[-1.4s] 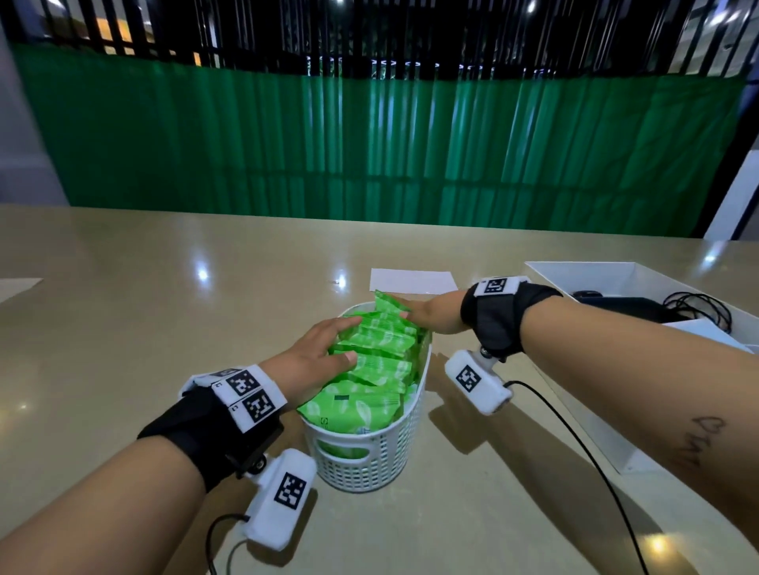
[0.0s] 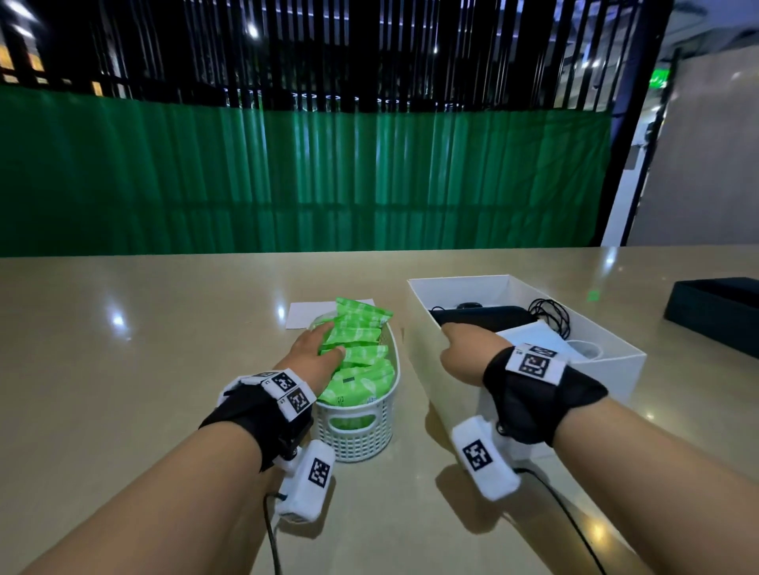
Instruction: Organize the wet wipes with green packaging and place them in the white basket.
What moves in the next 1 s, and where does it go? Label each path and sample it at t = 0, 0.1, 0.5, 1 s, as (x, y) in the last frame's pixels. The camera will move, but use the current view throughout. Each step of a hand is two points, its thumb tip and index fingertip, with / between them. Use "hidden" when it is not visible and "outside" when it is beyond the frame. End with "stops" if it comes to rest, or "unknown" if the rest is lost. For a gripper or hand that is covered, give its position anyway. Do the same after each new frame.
white open box with cables and electronics: (519, 346) (509, 342) (479, 334) (443, 335)
left hand: (341, 346)/(331, 318) (343, 342)/(334, 316) (339, 345)/(324, 320) (291, 353)/(286, 323)
right hand: (450, 349)/(440, 350) (439, 347)/(431, 346) (404, 343)/(402, 347) (363, 352)/(360, 360)

